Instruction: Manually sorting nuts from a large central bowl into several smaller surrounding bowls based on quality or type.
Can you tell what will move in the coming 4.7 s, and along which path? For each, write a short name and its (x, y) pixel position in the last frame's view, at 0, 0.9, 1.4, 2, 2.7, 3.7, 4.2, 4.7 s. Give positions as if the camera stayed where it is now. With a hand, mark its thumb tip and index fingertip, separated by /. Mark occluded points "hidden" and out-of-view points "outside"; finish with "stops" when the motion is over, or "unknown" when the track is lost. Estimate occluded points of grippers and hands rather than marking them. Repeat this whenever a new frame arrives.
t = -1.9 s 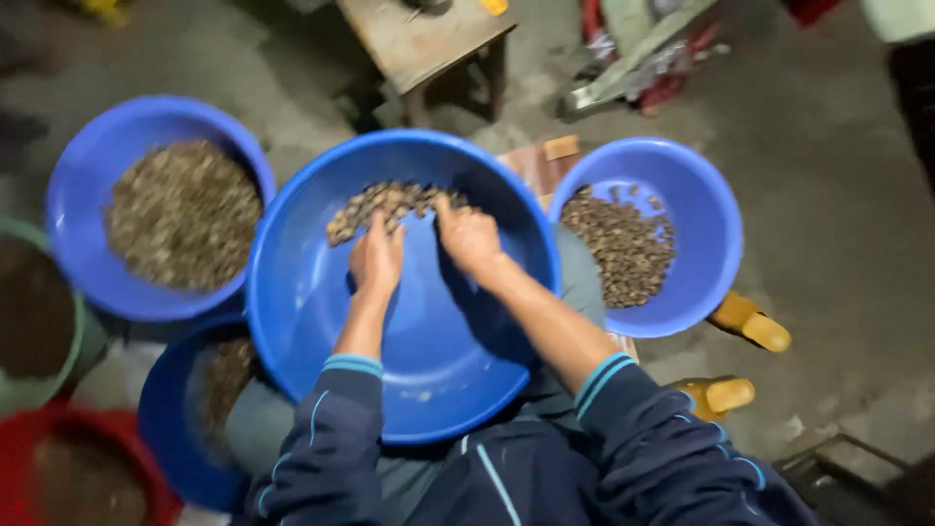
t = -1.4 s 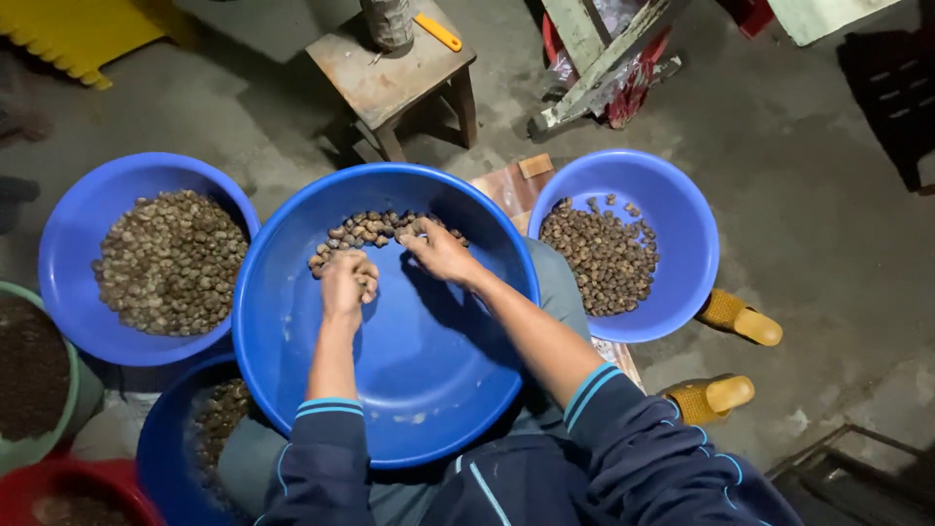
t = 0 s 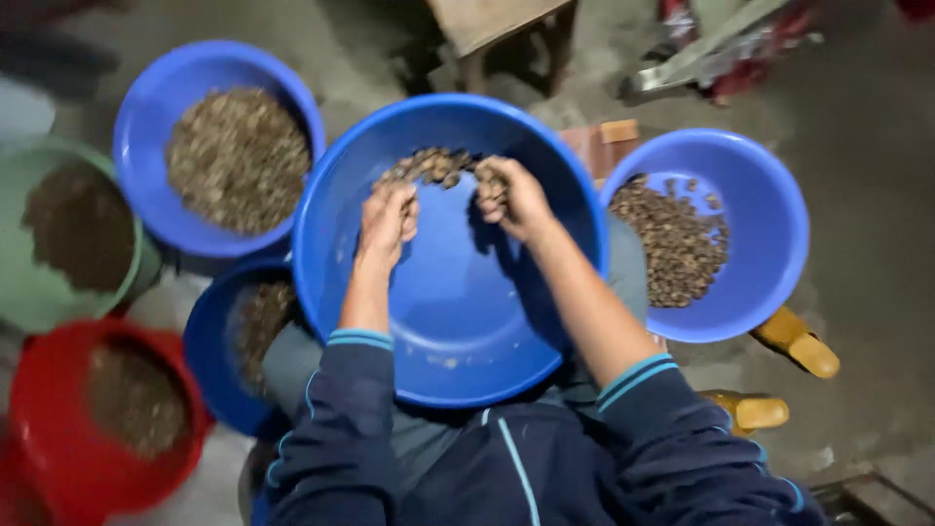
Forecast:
handful of brown nuts: (492, 188) (475, 216) (465, 231) (469, 258) (663, 250) hidden hidden hidden
handful of brown nuts: (405, 213) (399, 200) (396, 193) hidden hidden hidden hidden hidden
left hand: (410, 187)/(410, 195) (410, 205)/(399, 199) (414, 187)/(412, 188) (487, 250)/(488, 245) (437, 271)/(437, 267) (393, 199)/(387, 181) (392, 206)/(382, 180) (393, 200)/(383, 192)
right hand: (490, 158)/(484, 173) (456, 190)/(447, 175) (462, 193)/(449, 213) (478, 206)/(471, 242) (683, 224)/(667, 228) (531, 208)/(524, 196) (499, 190)/(501, 186) (499, 191)/(502, 190)

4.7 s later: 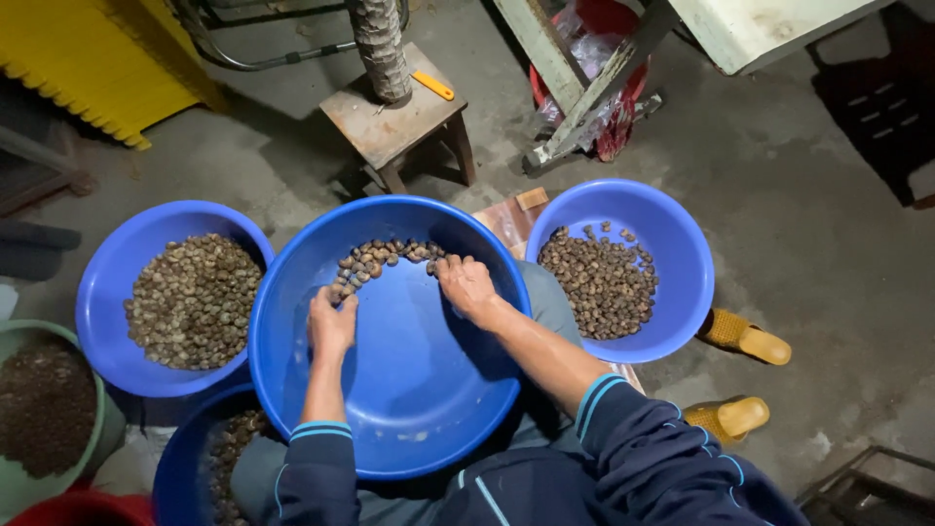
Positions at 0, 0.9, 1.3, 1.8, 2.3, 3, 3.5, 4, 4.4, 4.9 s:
handful of brown nuts: hidden hidden hidden (448, 274) (446, 276) hidden hidden (448, 260) (433, 267) (414, 276)
left hand: (354, 301)/(344, 297) (335, 300)/(338, 301) (364, 309)/(349, 314) (364, 334)/(328, 331) (353, 309)/(354, 315) (355, 302)/(351, 299) (380, 306)/(371, 305) (341, 289)/(344, 286) (366, 298)/(354, 295) (358, 299)/(355, 306)
right hand: (445, 271)/(447, 269) (467, 282)/(464, 269) (459, 286)/(462, 272) (439, 252)/(441, 271) (443, 263)/(440, 267) (439, 281)/(447, 267) (429, 273)/(431, 279) (439, 233)/(438, 248) (403, 277)/(406, 266) (384, 292)/(377, 277)

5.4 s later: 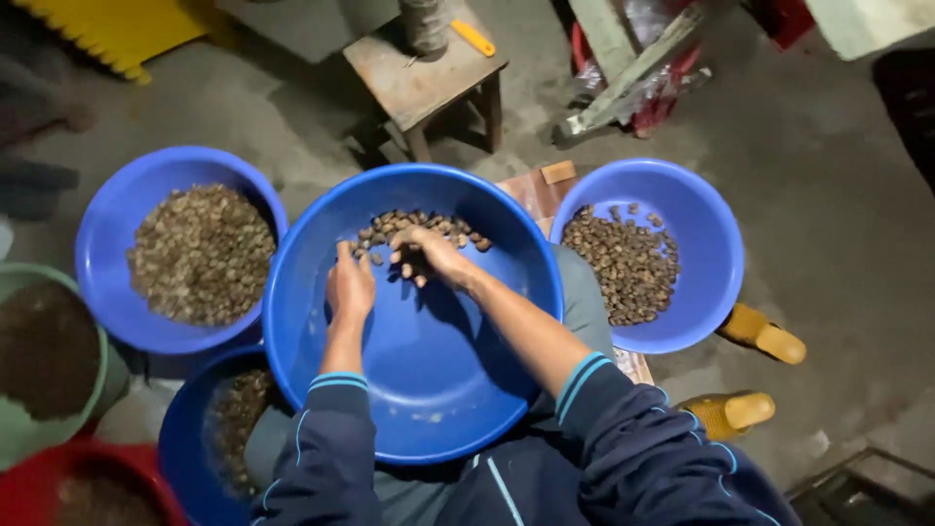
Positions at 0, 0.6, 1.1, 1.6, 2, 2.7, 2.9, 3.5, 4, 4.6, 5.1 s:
handful of brown nuts: hidden (354, 294) (346, 307) (372, 309) (371, 305) (371, 299) (371, 297) hidden hidden hidden hidden
handful of brown nuts: (412, 260) (418, 264) (424, 268) hidden hidden hidden (455, 319) (434, 319) (538, 276) (628, 296) hidden
left hand: (363, 260)/(354, 251) (353, 261)/(350, 265) (323, 275)/(341, 285) (360, 279)/(374, 285) (363, 268)/(356, 259) (362, 265)/(349, 265) (371, 266)/(369, 269) (457, 317)/(446, 311) (429, 314)/(423, 308) (403, 322)/(397, 315) (396, 329)/(388, 321)
right hand: (400, 233)/(391, 245) (385, 261)/(384, 253) (403, 239)/(412, 253) (466, 255)/(471, 248) (493, 285)/(486, 272) (469, 318)/(475, 313) (437, 296)/(439, 309) (431, 281)/(426, 310) (537, 239)/(525, 262) (644, 281)/(630, 283) (617, 232)/(611, 224)

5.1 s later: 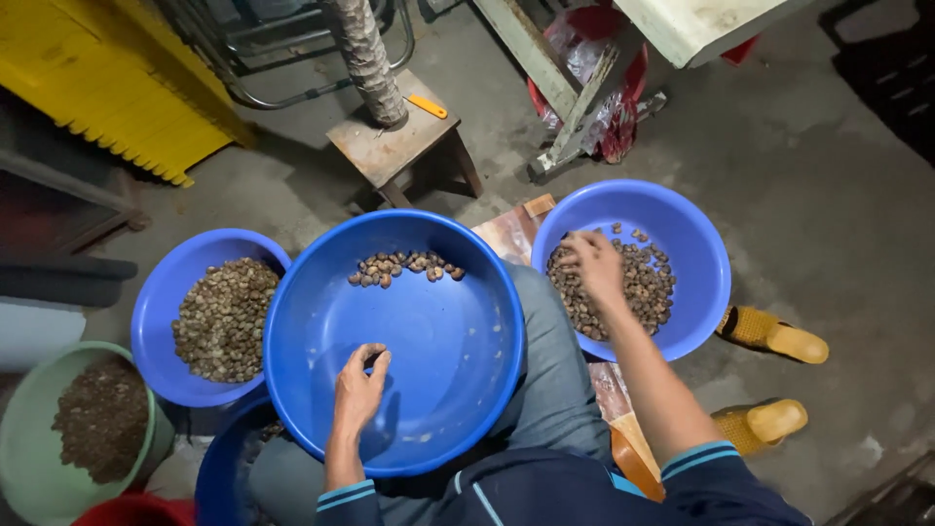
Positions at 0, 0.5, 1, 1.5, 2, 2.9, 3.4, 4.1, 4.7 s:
left hand: (387, 358)/(382, 352) (377, 356)/(374, 348) (392, 305)/(386, 293) (413, 292)/(406, 277) (409, 287)/(406, 276) (391, 291)/(382, 283) (385, 294)/(382, 289) (395, 281)/(392, 280) (388, 278)/(393, 296)
right hand: (577, 241)/(573, 235) (436, 284)/(435, 273) (438, 280)/(433, 272) (428, 269)/(428, 281) (432, 288)/(439, 276) (415, 255)/(421, 271) (421, 276)/(428, 268) (425, 272)/(427, 270) (419, 242)/(420, 265)

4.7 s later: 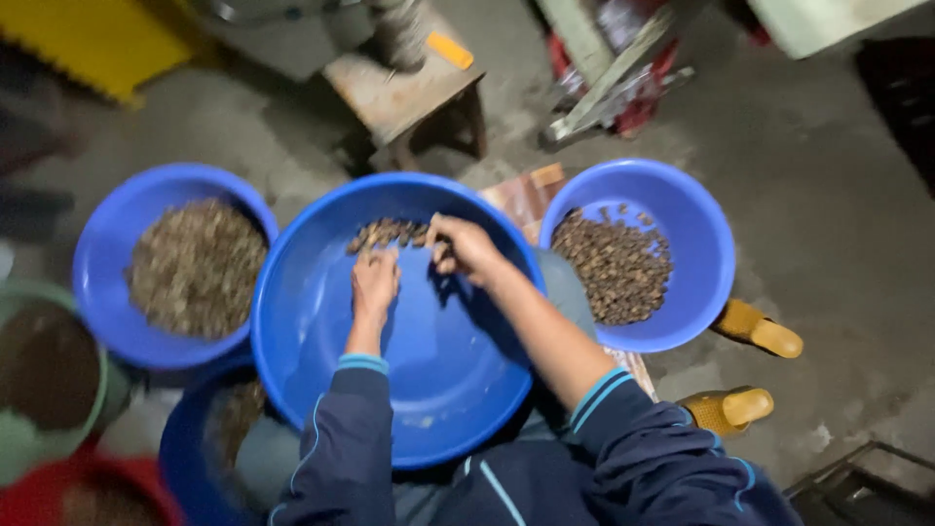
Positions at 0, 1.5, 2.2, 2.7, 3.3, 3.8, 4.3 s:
handful of brown nuts: (444, 254) hidden hidden (430, 283) (446, 300) (621, 283) hidden
left hand: (393, 251)/(397, 271) (358, 245)/(363, 262) (389, 252)/(372, 254) (395, 253)/(389, 260) (431, 295)/(433, 288) (405, 342)/(405, 335) (432, 288)/(433, 279)
right hand: (435, 217)/(433, 242) (412, 236)/(420, 238) (406, 244)/(417, 250) (423, 254)/(416, 271) (437, 260)/(435, 286) (630, 260)/(622, 269) (634, 243)/(638, 239)

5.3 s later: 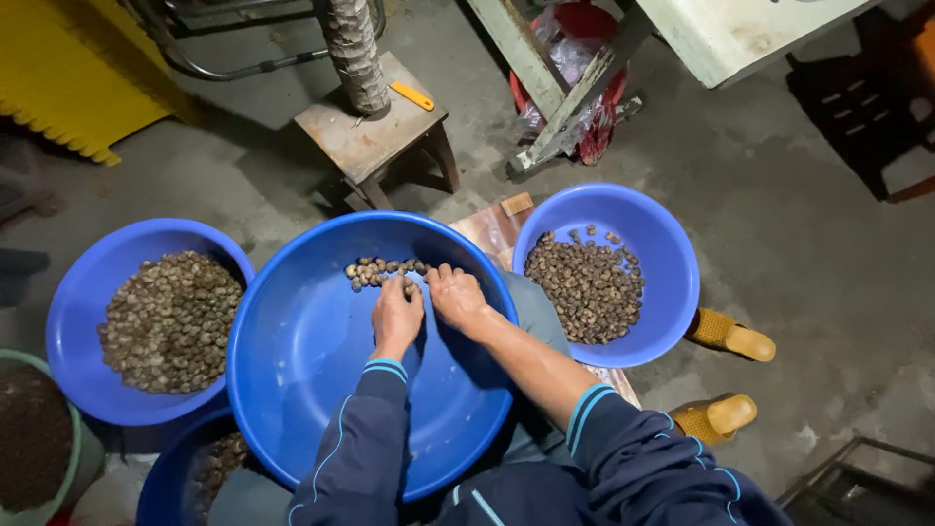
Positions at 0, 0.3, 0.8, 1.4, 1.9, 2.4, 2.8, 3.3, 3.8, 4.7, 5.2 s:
handful of brown nuts: hidden (426, 282) hidden hidden (440, 281) (432, 279) (426, 278) (419, 276) (415, 282) (406, 293) (471, 288)
left hand: (414, 290)/(410, 289) (367, 280)/(368, 275) (403, 271)/(406, 261) (418, 286)/(427, 267) (435, 286)/(429, 282) (359, 292)/(360, 285) (392, 287)/(393, 278) (402, 288)/(393, 289) (380, 266)/(378, 268) (416, 291)/(406, 287) (380, 306)/(380, 297)
right hand: (438, 285)/(438, 282) (419, 268)/(416, 267) (434, 280)/(440, 263) (434, 279)/(444, 277) (430, 249)/(425, 268) (432, 280)/(438, 267) (424, 287)/(428, 272) (407, 259)/(415, 277) (407, 277)/(416, 273) (419, 272)/(405, 286) (466, 252)/(455, 269)

